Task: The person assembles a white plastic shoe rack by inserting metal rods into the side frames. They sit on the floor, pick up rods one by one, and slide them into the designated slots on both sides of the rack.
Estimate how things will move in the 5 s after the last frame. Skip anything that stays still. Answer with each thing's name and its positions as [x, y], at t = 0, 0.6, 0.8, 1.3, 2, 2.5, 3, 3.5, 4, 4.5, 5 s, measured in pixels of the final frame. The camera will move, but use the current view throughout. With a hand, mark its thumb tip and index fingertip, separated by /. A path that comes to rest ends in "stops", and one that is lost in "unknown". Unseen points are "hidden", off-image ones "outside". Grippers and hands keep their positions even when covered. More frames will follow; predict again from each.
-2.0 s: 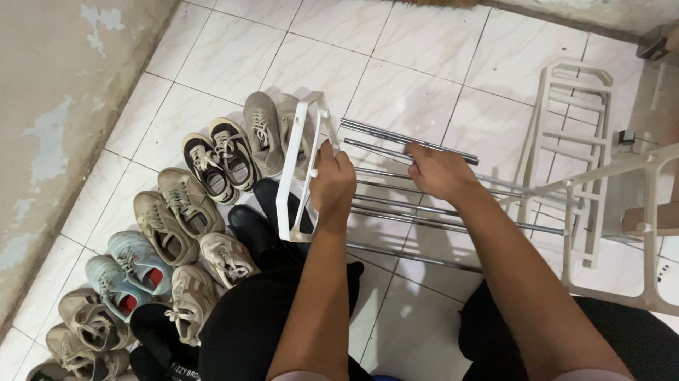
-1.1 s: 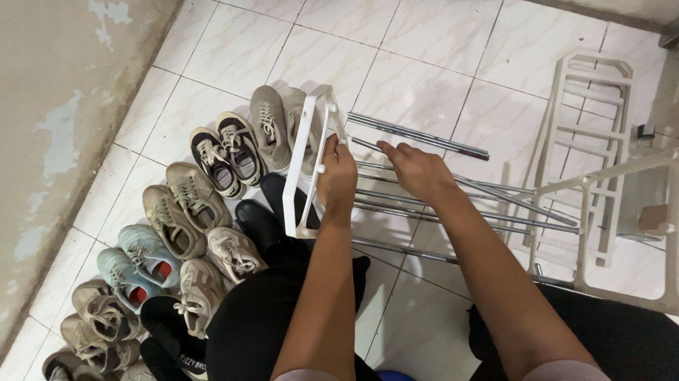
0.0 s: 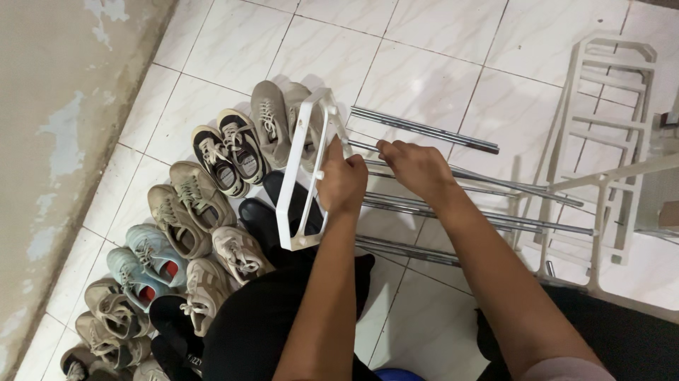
white plastic shoe rack with metal rods: [462, 217] [458, 215] [454, 213] [458, 211] [457, 209] [454, 211] [447, 209] [453, 211] [452, 212] [448, 209] [443, 203]
chrome metal rod: [467, 174] [471, 167] [474, 172] [471, 162] [466, 162] [466, 160] [461, 162] [461, 161] [465, 162] [461, 167] [459, 163]
left hand: [352, 159]/[340, 134] [355, 160]/[336, 136] [355, 158]/[335, 133] [355, 155]/[334, 130] [352, 153]/[337, 135] [348, 154]/[339, 132] [343, 151]/[328, 128] [351, 155]/[337, 131] [354, 151]/[333, 125] [373, 170]/[364, 167] [476, 203]/[468, 184]
right hand: [386, 157]/[384, 147] [379, 152]/[379, 154] [376, 152]/[383, 161] [370, 149]/[374, 144] [362, 153]/[365, 142] [359, 144]/[365, 149] [367, 143]/[372, 139] [364, 145]/[372, 151] [365, 146]/[370, 146] [424, 196]/[431, 168] [565, 328]/[576, 311]

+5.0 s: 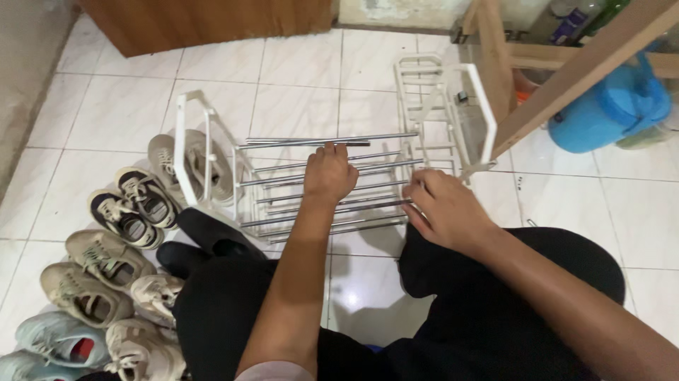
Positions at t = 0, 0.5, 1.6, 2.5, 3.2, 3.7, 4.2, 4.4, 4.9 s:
white plastic shoe rack with metal rods: [327, 175] [335, 174] [324, 187] [321, 190] [324, 188] [323, 189] [324, 190] [326, 189] [323, 181]
left hand: [348, 167]/[339, 156] [383, 168]/[379, 157] [412, 138]/[406, 135] [411, 139]/[405, 138] [413, 133]/[409, 137] [391, 139]/[385, 141] [390, 144]/[387, 144] [392, 140]/[389, 142] [385, 134]/[374, 126]
right hand: [406, 210]/[407, 195] [510, 141]/[515, 138] [424, 136]/[415, 132] [422, 133]/[416, 130] [416, 128]/[413, 131] [411, 141]/[428, 143] [418, 141]/[429, 142] [418, 140]/[429, 139] [432, 132]/[442, 125]

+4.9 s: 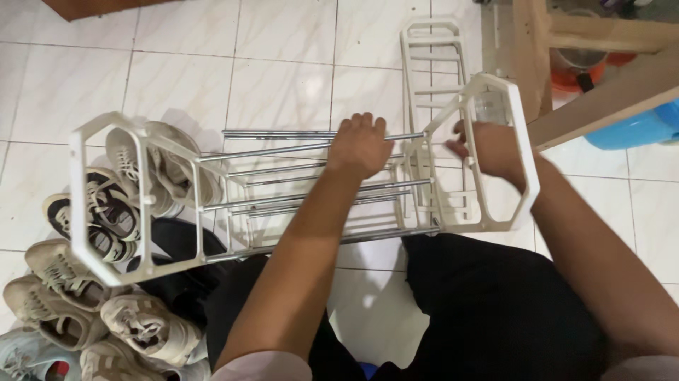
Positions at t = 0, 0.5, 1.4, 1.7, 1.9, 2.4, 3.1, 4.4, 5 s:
white plastic shoe rack with metal rods: [315, 198] [319, 193] [317, 214] [317, 214] [317, 214] [317, 214] [317, 214] [322, 198] [315, 202]
chrome metal rod: [312, 147] [317, 151] [301, 167] stops
chrome metal rod: hidden hidden hidden hidden [289, 150] [284, 147] [275, 96] [291, 171] [347, 232]
left hand: [389, 143]/[376, 131] [306, 145]/[292, 134] [254, 121]/[253, 122] [250, 106]/[252, 105] [252, 111]/[255, 115] [249, 122]/[250, 119] [249, 108]/[251, 107] [196, 273]/[172, 257] [175, 258]/[151, 228]
right hand: [446, 144]/[457, 132] [514, 91]/[518, 82] [335, 123]/[339, 120] [325, 125]/[321, 119] [321, 141]/[323, 143] [326, 145]/[325, 144] [315, 93]/[309, 88] [280, 184]/[272, 156] [278, 246]/[269, 235]

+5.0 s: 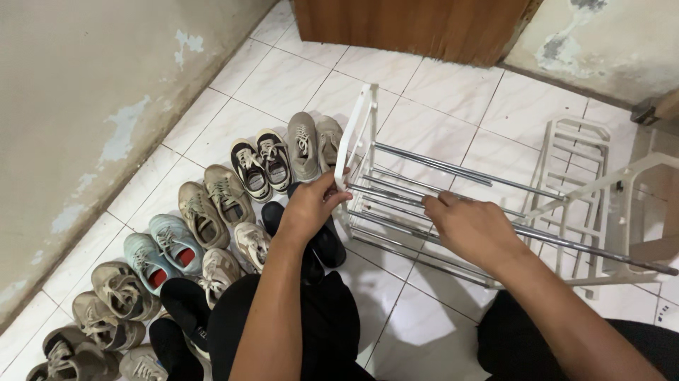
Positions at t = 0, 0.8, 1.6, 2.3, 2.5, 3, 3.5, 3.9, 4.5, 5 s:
chrome metal rod: [509, 228] [485, 235] [478, 238] [490, 242] [483, 251] [465, 248] [474, 243] [466, 241] [477, 235] [460, 229]
left hand: [351, 197]/[345, 168] [342, 192]/[340, 167] [333, 177]/[340, 168] [337, 185]/[350, 178] [344, 197]/[350, 175] [344, 192]/[339, 171] [351, 197]/[342, 168] [344, 180]/[341, 164] [346, 184]/[343, 168] [335, 189]/[328, 168]
right hand: [441, 217]/[434, 207] [420, 220]/[408, 197] [412, 219]/[397, 195] [364, 196]/[375, 196] [357, 187]/[366, 202] [358, 196]/[358, 188] [352, 181]/[357, 196] [357, 191]/[363, 180] [352, 182]/[362, 193] [389, 202]/[402, 174]

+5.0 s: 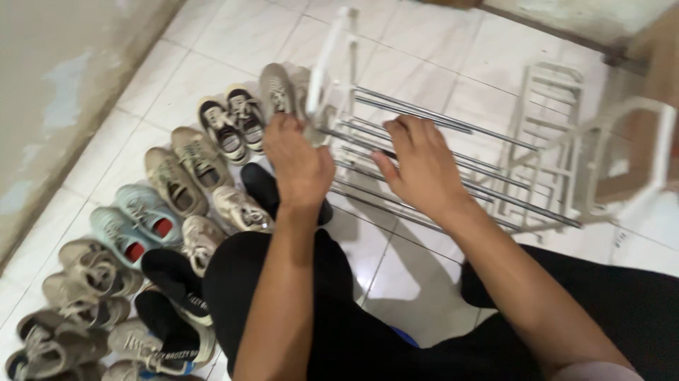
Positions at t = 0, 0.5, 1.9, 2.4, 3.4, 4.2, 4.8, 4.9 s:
white plastic shoe rack with metal rods: [440, 161] [436, 148] [436, 151] [434, 150] [436, 143] stops
chrome metal rod: [448, 177] [436, 161] [423, 168] [422, 167] [423, 161] [437, 159] stops
left hand: [315, 144]/[305, 119] [503, 200]/[534, 178] [571, 217]/[551, 201] [573, 217]/[552, 203] [567, 204]/[562, 198] [359, 136]/[310, 128] [359, 122]/[321, 100] [360, 123]/[322, 99]
right hand: [374, 153]/[387, 123] [645, 210]/[678, 200] [582, 215]/[581, 207] [579, 215]/[578, 206] [573, 212]/[578, 203] [558, 188]/[567, 187] [564, 175]/[569, 178] [565, 175]/[569, 177]

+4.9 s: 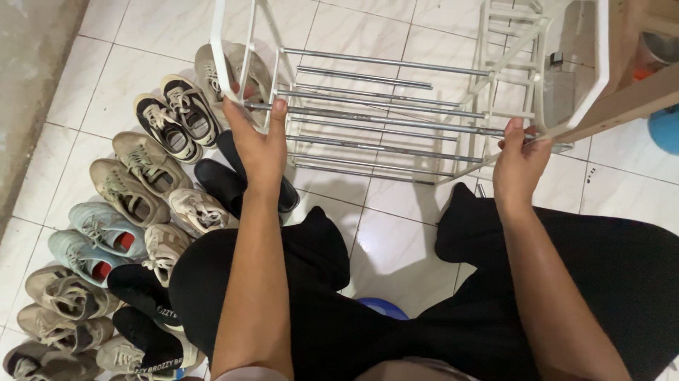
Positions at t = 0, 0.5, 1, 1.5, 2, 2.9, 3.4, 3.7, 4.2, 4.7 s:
white plastic shoe rack with metal rods: [380, 106] [370, 129] stops
chrome metal rod: [386, 120] [384, 147] stops
chrome metal rod: [364, 78] [364, 78] [364, 78] [364, 78] [356, 69] [357, 65] [358, 64] [360, 61] outside [399, 1]
chrome metal rod: [364, 75] [364, 75] [364, 75] [364, 75] [357, 74] [350, 47] stops
left hand: [282, 101]/[235, 81] [267, 139]/[200, 126] [337, 44]/[331, 13] [312, 27]/[314, 23] [330, 65]/[332, 66] [331, 98]/[333, 94] [325, 85]/[327, 75] [326, 79]/[328, 75] [316, 10]/[319, 5] [368, 79]/[379, 46]
right hand: [518, 120]/[523, 122] [578, 148]/[629, 145] [414, 58]/[426, 45] [387, 40]/[393, 35] [392, 78]/[390, 82] [390, 95]/[386, 88] [390, 77]/[383, 67] [386, 64]/[383, 59] [400, 10]/outside [439, 14]/[438, 3]

